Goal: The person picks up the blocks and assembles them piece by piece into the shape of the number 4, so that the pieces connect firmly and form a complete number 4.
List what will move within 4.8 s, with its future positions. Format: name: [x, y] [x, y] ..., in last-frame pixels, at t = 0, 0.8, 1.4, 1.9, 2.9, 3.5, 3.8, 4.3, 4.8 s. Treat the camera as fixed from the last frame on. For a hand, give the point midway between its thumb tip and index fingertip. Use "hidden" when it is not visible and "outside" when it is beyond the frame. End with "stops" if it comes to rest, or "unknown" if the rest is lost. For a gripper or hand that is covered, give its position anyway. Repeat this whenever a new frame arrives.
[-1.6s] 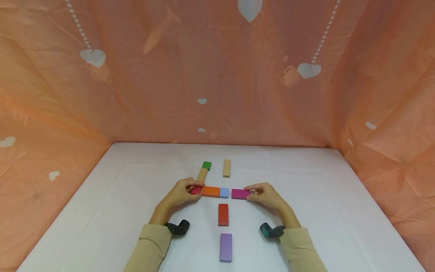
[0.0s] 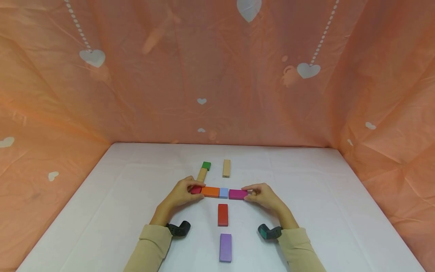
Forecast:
right hand: [241, 195] [239, 194] [239, 194] [240, 194] [238, 191] [236, 186] [234, 184] [231, 177] [230, 169]

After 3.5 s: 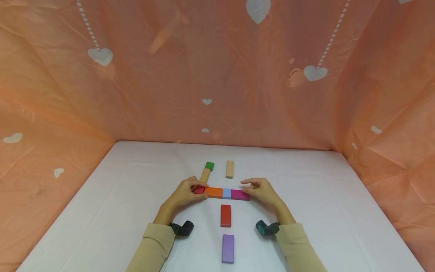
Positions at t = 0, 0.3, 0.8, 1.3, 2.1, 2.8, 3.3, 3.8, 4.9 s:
right hand: [239, 187] [237, 184] [235, 177] [233, 169] [231, 165] [230, 166] [230, 166] stops

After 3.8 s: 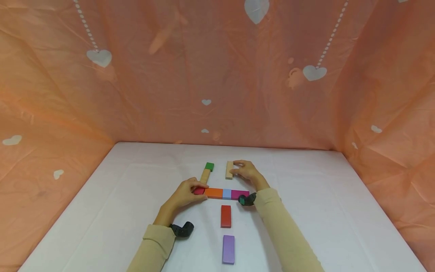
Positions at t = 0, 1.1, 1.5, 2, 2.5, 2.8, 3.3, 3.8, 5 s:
plain wooden rectangular block: [230, 170] [228, 173] [228, 173] [228, 175] [228, 176] [227, 176] stops
right hand: [229, 167] [228, 170] [228, 171] [227, 172] [228, 173] [227, 174] [227, 175] stops

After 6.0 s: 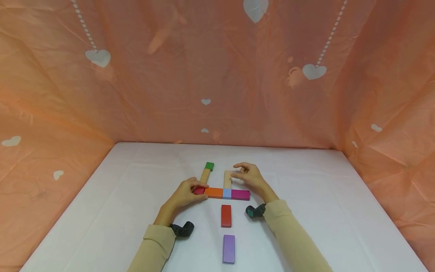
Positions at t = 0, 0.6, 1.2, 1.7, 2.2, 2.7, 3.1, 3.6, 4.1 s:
right hand: [230, 172] [231, 180] [230, 190] [229, 200] [228, 209] [225, 217] stops

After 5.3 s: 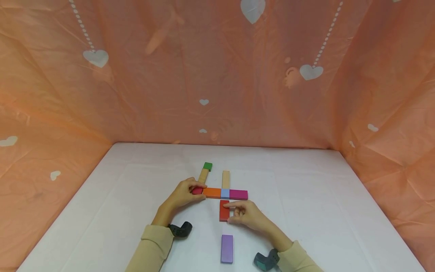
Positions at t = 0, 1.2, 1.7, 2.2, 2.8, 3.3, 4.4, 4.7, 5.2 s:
right hand: [223, 215] [223, 212] [223, 211] [223, 211] [222, 212] [222, 220] [223, 238] [223, 245] [222, 251]

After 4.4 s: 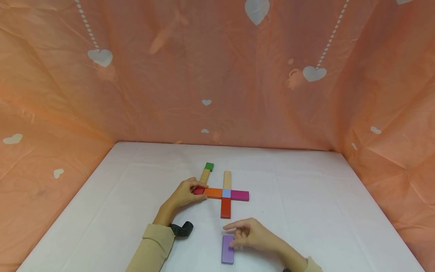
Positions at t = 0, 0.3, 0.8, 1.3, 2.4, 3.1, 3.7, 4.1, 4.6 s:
purple rectangular block: [228, 249] [228, 249] [227, 250] [228, 249] [228, 247] [227, 244] [227, 242] [226, 239] [226, 236]
right hand: [224, 238] [224, 245] [223, 251] [222, 252] [222, 251] [222, 248] [222, 246] [222, 243] [222, 240]

